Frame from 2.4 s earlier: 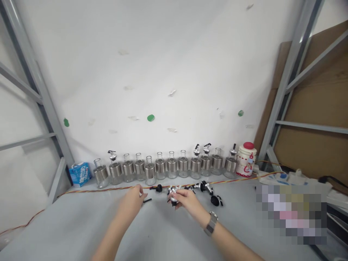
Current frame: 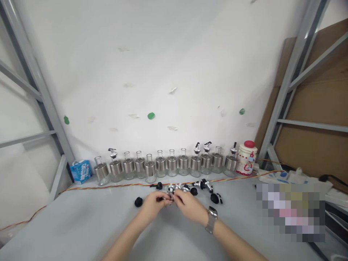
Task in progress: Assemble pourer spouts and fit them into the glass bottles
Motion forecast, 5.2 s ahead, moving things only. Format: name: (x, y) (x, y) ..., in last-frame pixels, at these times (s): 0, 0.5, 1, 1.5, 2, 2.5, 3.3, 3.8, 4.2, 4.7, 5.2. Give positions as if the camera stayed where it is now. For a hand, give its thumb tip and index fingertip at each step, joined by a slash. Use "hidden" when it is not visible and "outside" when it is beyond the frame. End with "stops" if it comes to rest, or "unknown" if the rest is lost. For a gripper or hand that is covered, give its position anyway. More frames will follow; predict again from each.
chrome pourer spout: (171, 198) (169, 189) (166, 191) (162, 187) (169, 193) (171, 193) (173, 196) stops
small black spout lever: (160, 199) (171, 195) stops
left hand: (170, 201)/(172, 201) (167, 191)/(164, 177) (171, 195)/(173, 186) (164, 186)/(167, 181) (174, 197)/(177, 187) (174, 196)/(176, 183) (171, 196)/(175, 188) (171, 195)/(176, 188) (170, 194)/(176, 190) stops
right hand: (173, 195)/(175, 203) (176, 185)/(178, 195) (176, 187)/(177, 194) (176, 188)/(178, 193) (175, 190)/(173, 193) (177, 187)/(178, 196) (176, 187)/(176, 196) (176, 187)/(176, 198) (175, 187)/(175, 198) (173, 189)/(178, 200) (175, 189)/(179, 200)

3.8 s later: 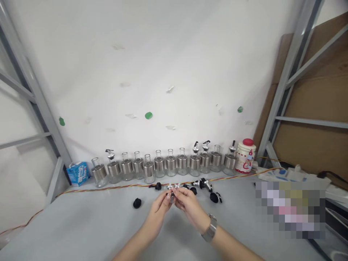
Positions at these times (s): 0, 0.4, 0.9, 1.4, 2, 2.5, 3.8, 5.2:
chrome pourer spout: (171, 197) (171, 197) (170, 198) (172, 198) (172, 197) (169, 195) (185, 192) hidden
black ribbed stopper: (137, 203) (137, 203) (137, 203) (137, 203) (137, 203) (137, 203) (152, 198) (166, 191)
left hand: (170, 195)/(175, 188) (168, 194)/(174, 190) (167, 191)/(174, 192) (169, 193)/(176, 191) (168, 192)/(176, 192) (162, 185)/(171, 191) (152, 198)/(152, 197) (165, 188)/(170, 188)
right hand: (174, 188)/(174, 199) (174, 188)/(174, 199) (172, 189)/(177, 200) (174, 189)/(178, 200) (174, 187)/(181, 191) (176, 184)/(175, 186) (190, 182)/(186, 177) (174, 186)/(177, 186)

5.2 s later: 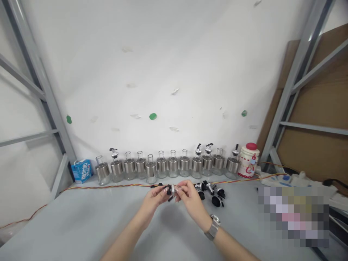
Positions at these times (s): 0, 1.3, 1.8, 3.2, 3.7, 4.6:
chrome pourer spout: (173, 191) (168, 199) (167, 195) (167, 200) (169, 207) (170, 196)
left hand: (167, 189)/(172, 188) (167, 192)/(170, 196) (164, 186)/(165, 197) (163, 191)/(167, 199) (167, 195)/(168, 209) (163, 185)/(164, 194)
right hand: (177, 187)/(179, 187) (172, 204)/(170, 208) (175, 200)/(169, 194) (172, 206)/(165, 201) (170, 215)/(172, 222) (170, 202)/(170, 206)

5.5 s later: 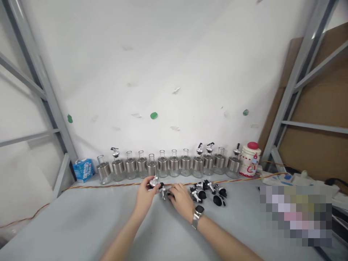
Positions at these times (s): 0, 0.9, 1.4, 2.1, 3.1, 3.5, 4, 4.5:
chrome pourer spout: (154, 182) (165, 193) (171, 201) (171, 202) (160, 194) (158, 195) (163, 198) (160, 191)
small black spout lever: hidden (173, 200) hidden hidden (175, 196) (182, 188) (180, 188) (185, 189)
left hand: (160, 183)/(156, 178) (171, 191)/(172, 194) (180, 202)/(178, 204) (181, 205)/(178, 205) (161, 182)/(170, 187) (161, 182)/(165, 192) (167, 186)/(166, 191) (162, 182)/(165, 182)
right hand: (172, 194)/(168, 193) (182, 184)/(179, 180) (175, 193)/(174, 194) (177, 196)/(172, 194) (175, 197)/(177, 199) (183, 184)/(181, 188) (183, 187)/(179, 188) (184, 183)/(186, 188)

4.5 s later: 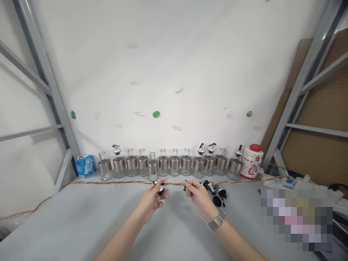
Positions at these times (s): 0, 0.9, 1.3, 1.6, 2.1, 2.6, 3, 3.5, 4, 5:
chrome pourer spout: (160, 189) (166, 196) (170, 199) (171, 202) (172, 205) stops
small black spout lever: (185, 188) (173, 194) (172, 197) (172, 199) stops
left hand: (162, 181)/(165, 180) (166, 183)/(171, 193) (168, 192)/(178, 186) (169, 189)/(178, 186) (171, 193)/(177, 185) (170, 191)/(178, 188) (171, 192)/(180, 192) (171, 191)/(175, 186) (171, 189)/(180, 190) (169, 189)/(179, 191)
right hand: (184, 182)/(186, 187) (177, 190)/(180, 196) (175, 196)/(177, 201) (175, 197)/(179, 203) (176, 200)/(179, 205) (175, 201)/(178, 204) (174, 201)/(177, 204) (176, 201)/(179, 205) (175, 199)/(177, 204) (174, 199)/(179, 207)

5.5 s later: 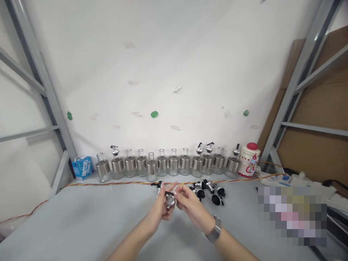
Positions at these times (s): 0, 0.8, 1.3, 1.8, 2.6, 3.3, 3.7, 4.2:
chrome pourer spout: (170, 199) (208, 179) hidden hidden hidden hidden hidden hidden
small black spout lever: (169, 194) (205, 176) hidden hidden hidden hidden hidden hidden
chrome pourer spout: (160, 192) (160, 192) (162, 193) (164, 195) (159, 193) (171, 195) (170, 196) (168, 195)
black ribbed stopper: (160, 184) (160, 184) (161, 187) (162, 191) (176, 196) (174, 190) (174, 195) (172, 196)
left hand: (162, 181)/(174, 183) (154, 184)/(156, 178) (162, 197)/(167, 186) (163, 201)/(166, 189) (161, 197)/(162, 192) (173, 201)/(171, 185) (170, 202)/(171, 184) (164, 198)/(168, 184)
right hand: (176, 192)/(177, 194) (208, 177)/(208, 179) (193, 183)/(193, 184) (180, 198)/(174, 192) (180, 203)/(173, 191) (177, 189)/(175, 185) (176, 194)/(173, 190) (175, 195)/(172, 191)

